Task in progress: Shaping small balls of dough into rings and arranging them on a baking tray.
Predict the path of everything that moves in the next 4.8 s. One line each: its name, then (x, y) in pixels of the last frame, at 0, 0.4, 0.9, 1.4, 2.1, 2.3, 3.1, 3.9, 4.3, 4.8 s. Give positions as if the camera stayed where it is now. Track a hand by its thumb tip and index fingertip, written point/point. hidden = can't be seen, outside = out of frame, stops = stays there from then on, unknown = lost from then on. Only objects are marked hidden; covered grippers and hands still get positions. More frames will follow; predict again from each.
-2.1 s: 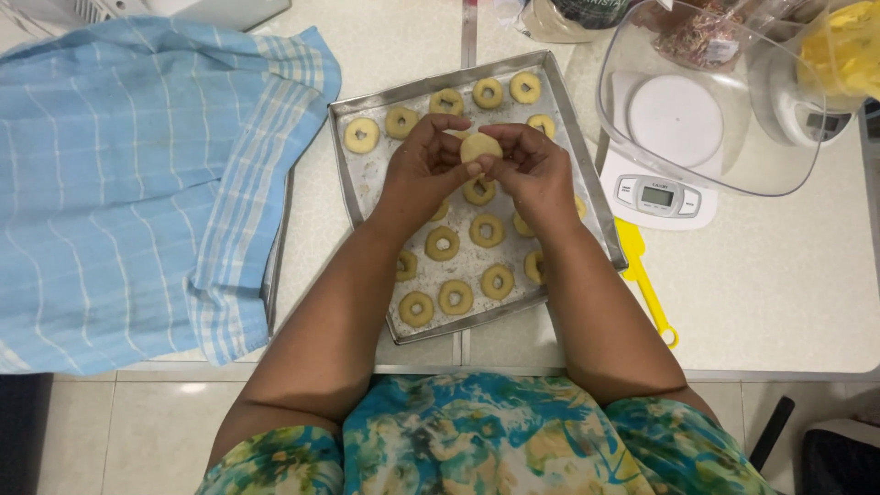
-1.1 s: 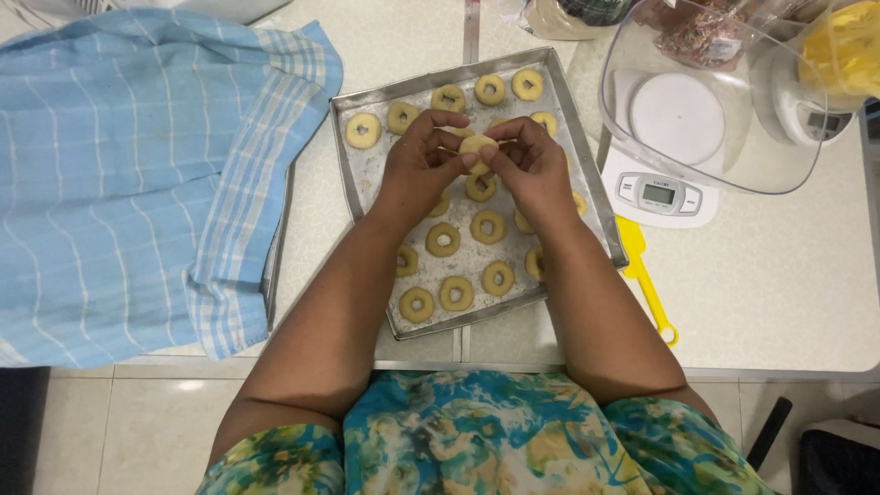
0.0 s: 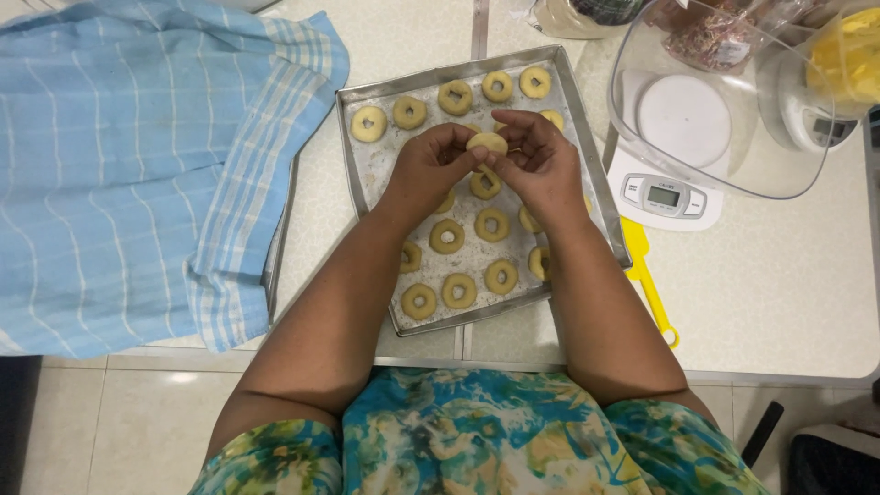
left hand: (485, 148)/(484, 145) (484, 151)/(485, 152) (487, 150)/(487, 143) (488, 150)/(485, 156) (484, 148)/(482, 157) (490, 159)/(484, 160) (479, 146)/(482, 151) (483, 139)/(482, 143) (477, 142)/(472, 114) (486, 148)/(483, 140)
right hand: (484, 158)/(497, 113) (495, 158)/(505, 106) (483, 152)/(515, 95) (487, 154)/(508, 102) (484, 156)/(505, 98) (488, 159)/(504, 102) (495, 152)/(492, 153) (489, 153)/(486, 153) (482, 161)/(485, 146) (476, 163)/(486, 129)

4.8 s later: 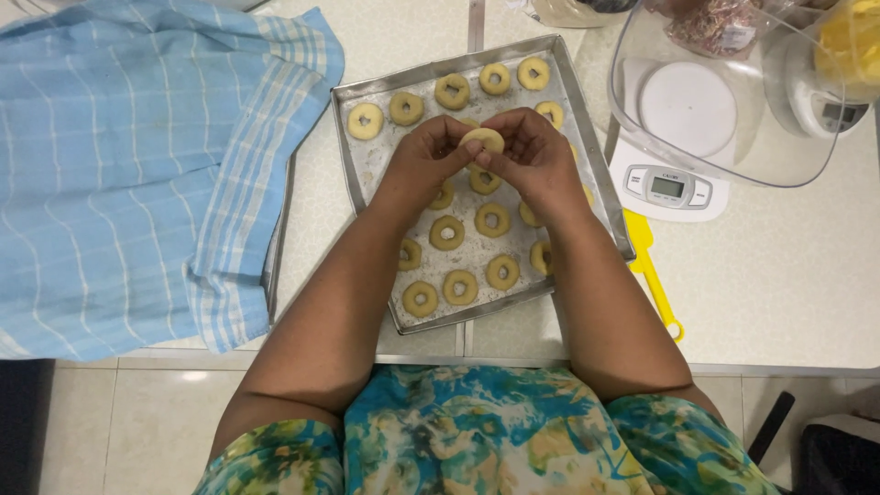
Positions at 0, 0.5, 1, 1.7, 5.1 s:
pale yellow dough ring: (481, 143) (474, 137) (480, 137) (417, 147) (369, 178)
left hand: (483, 143)/(480, 135) (472, 146)/(463, 106) (483, 145)/(471, 107) (411, 147)/(415, 114) unknown
right hand: (473, 158)/(483, 124) (486, 144)/(489, 107) (483, 138)/(481, 113) (435, 155)/(425, 129) (476, 167)/(471, 147)

